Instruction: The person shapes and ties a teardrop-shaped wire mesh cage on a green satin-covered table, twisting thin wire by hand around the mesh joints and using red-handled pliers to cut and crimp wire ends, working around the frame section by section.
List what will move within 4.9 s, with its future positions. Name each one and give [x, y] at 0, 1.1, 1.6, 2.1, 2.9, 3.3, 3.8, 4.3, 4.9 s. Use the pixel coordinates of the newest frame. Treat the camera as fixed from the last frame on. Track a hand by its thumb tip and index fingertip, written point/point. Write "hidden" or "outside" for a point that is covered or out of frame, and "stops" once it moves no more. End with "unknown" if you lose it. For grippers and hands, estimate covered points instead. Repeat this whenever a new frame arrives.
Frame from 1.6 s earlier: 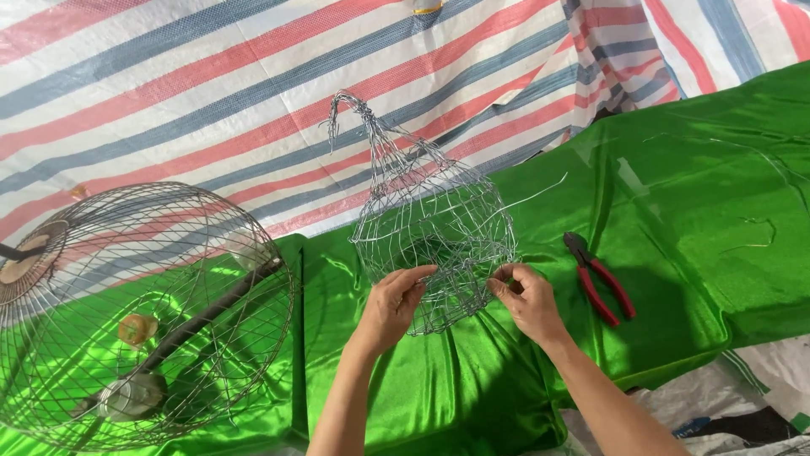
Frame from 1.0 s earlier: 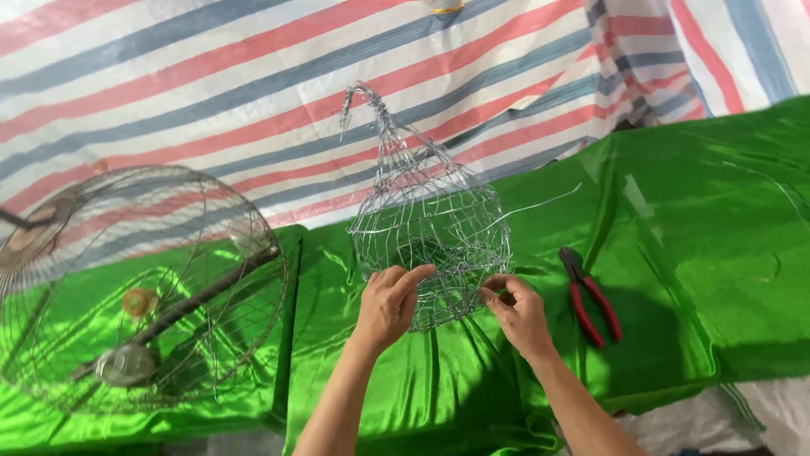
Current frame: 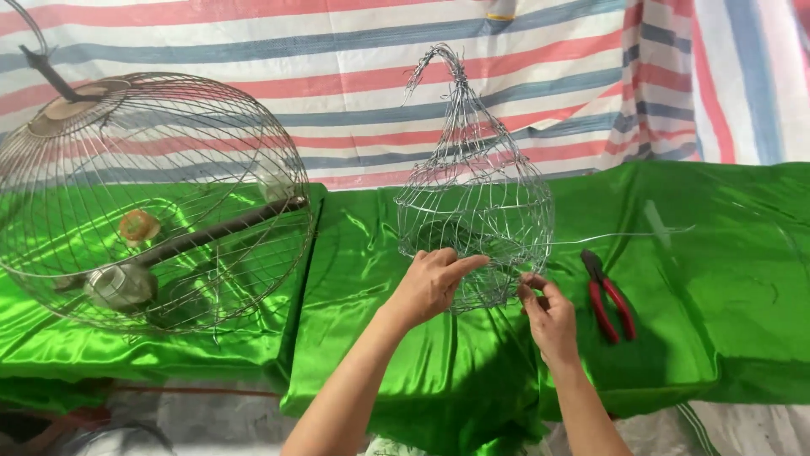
teardrop-shaped wire mesh cage: [475, 213] [491, 221] [497, 223] [494, 224] [496, 225] [494, 224] [503, 224] stops
thin silver wire strand: [589, 239] [627, 317] [614, 304] [623, 304] [604, 337] [618, 349] [576, 398] [543, 442] [558, 437]
left hand: [457, 269]/[485, 261] [482, 301]/[516, 293] [492, 311]/[508, 298] [508, 334]/[504, 311] [511, 320]/[522, 310] [508, 320]/[516, 310] [506, 320]/[512, 311] [506, 323]/[516, 322] [507, 323]/[511, 317]
right hand: [521, 290]/[524, 282] [566, 295]/[549, 290] [577, 297]/[557, 292] [572, 302]/[553, 297] [569, 320]/[547, 319] [566, 328]/[545, 321] [550, 372]/[533, 353] [510, 402]/[507, 378] [520, 395]/[513, 376]

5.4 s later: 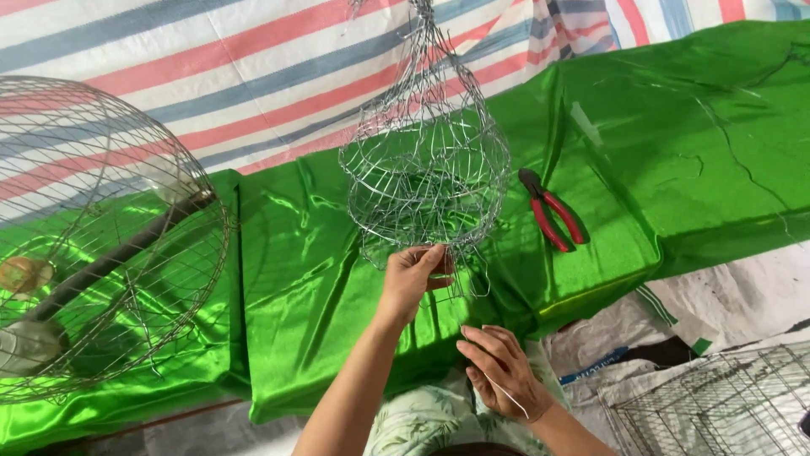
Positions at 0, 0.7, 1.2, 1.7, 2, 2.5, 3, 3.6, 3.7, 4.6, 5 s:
teardrop-shaped wire mesh cage: [424, 158] [420, 159] [419, 158] [415, 161] [408, 163] [388, 139] [386, 136] [381, 131] [384, 132] [388, 143] [389, 142]
thin silver wire strand: [496, 384] [531, 325] [532, 318] [494, 313] [507, 289] [479, 234] [463, 200] [400, 213] [401, 213] [417, 235] [412, 240]
left hand: [439, 249]/[448, 256] [436, 245]/[452, 253] [437, 246]/[453, 254] [436, 248]/[453, 252] [428, 268]/[433, 248] [446, 253]/[425, 228] [449, 212]/[432, 177] [431, 211]/[423, 192] [433, 213]/[426, 198] [434, 230]/[426, 228] [424, 240]/[432, 231]
right hand: [471, 371]/[461, 345] [517, 326]/[496, 314] [516, 318]/[499, 307] [467, 316]/[457, 304] [483, 290]/[493, 265] [443, 228]/[460, 227] [439, 199]/[454, 175] [420, 171]/[361, 174] [429, 162]/[370, 160] [455, 147]/[401, 165] [443, 158]/[408, 173]

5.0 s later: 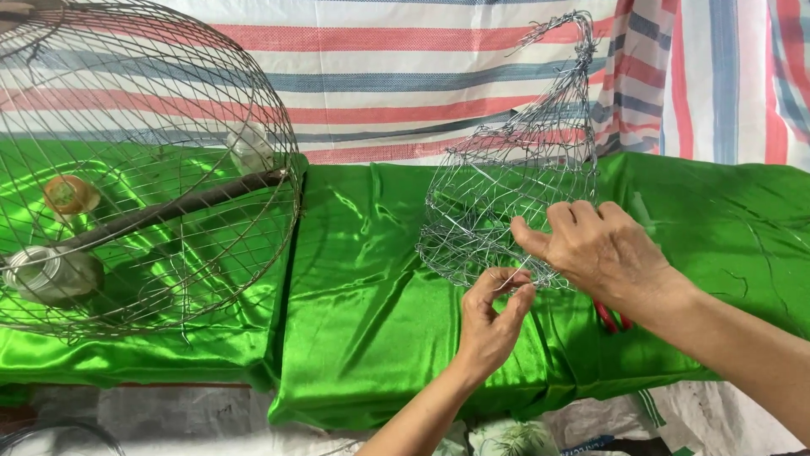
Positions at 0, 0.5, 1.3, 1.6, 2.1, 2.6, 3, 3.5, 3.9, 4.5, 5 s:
teardrop-shaped wire mesh cage: [515, 184] [518, 187] [522, 191] [522, 192] [524, 197] [526, 198] [525, 197] [520, 201] [526, 202] [520, 206] [520, 209]
thin silver wire strand: [510, 281] [520, 277] [508, 296] [501, 303] [485, 316] [479, 321] [480, 343] [501, 355] [517, 352] [519, 352] [524, 353]
left hand: [528, 286]/[529, 278] [527, 292]/[531, 295] [508, 305]/[498, 322] [509, 313]/[493, 331] [486, 331]/[472, 347] [468, 344]/[466, 358] [468, 380]/[470, 390] [482, 374]/[480, 378] [496, 326]/[496, 315] [499, 310]/[506, 320] [501, 317]/[508, 325]
right hand: [563, 214]/[522, 217] [573, 224]/[554, 216] [531, 316]/[551, 246] [525, 301]/[547, 251] [529, 303]/[505, 270] [524, 313]/[498, 286] [513, 320]/[500, 285] [516, 366]/[499, 348] [528, 363]/[503, 356] [533, 374]/[513, 368] [537, 377]/[526, 366]

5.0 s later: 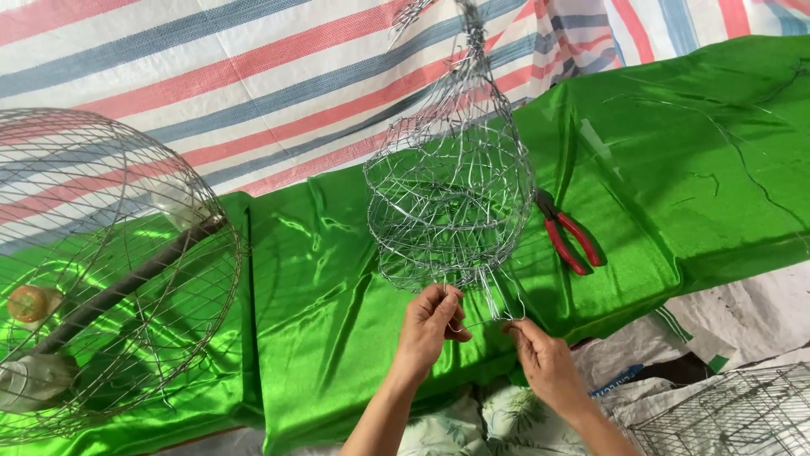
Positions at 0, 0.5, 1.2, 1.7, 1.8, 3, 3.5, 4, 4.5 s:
thin silver wire strand: [500, 319] [495, 326] [495, 336] [494, 335] [495, 337] [495, 340] [493, 343] [499, 352] [490, 356]
left hand: [453, 296]/[463, 302] [466, 292]/[469, 299] [479, 289]/[485, 296] [473, 278]/[489, 283] [474, 274]/[488, 281] [479, 300]/[488, 294] [487, 326]/[495, 320] [483, 321]/[494, 321] [477, 318]/[493, 335]
right hand: [517, 340]/[505, 332] [504, 347]/[493, 343] [505, 354]/[486, 358] [503, 354]/[484, 354] [505, 355]/[486, 354] [506, 356]/[487, 358] [499, 363]/[488, 363] [507, 384]/[501, 360] [494, 387]/[488, 371]

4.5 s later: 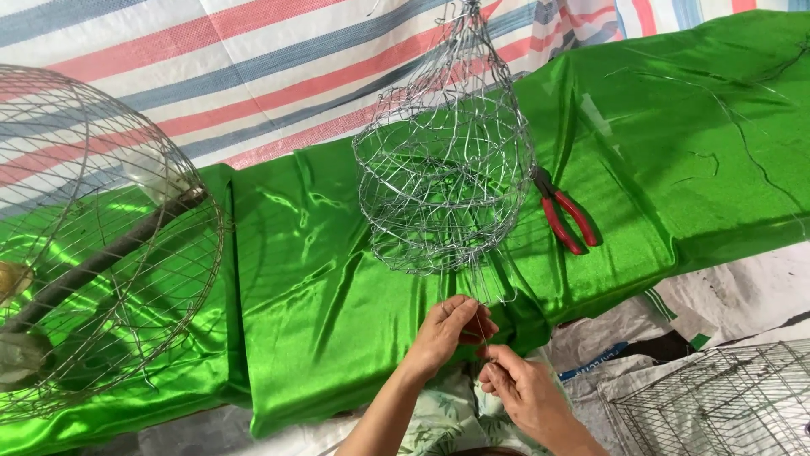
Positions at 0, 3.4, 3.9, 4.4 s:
right hand: [487, 371]/[480, 355] [528, 226]/[519, 212] [523, 212]/[519, 201] [545, 215]/[551, 187]

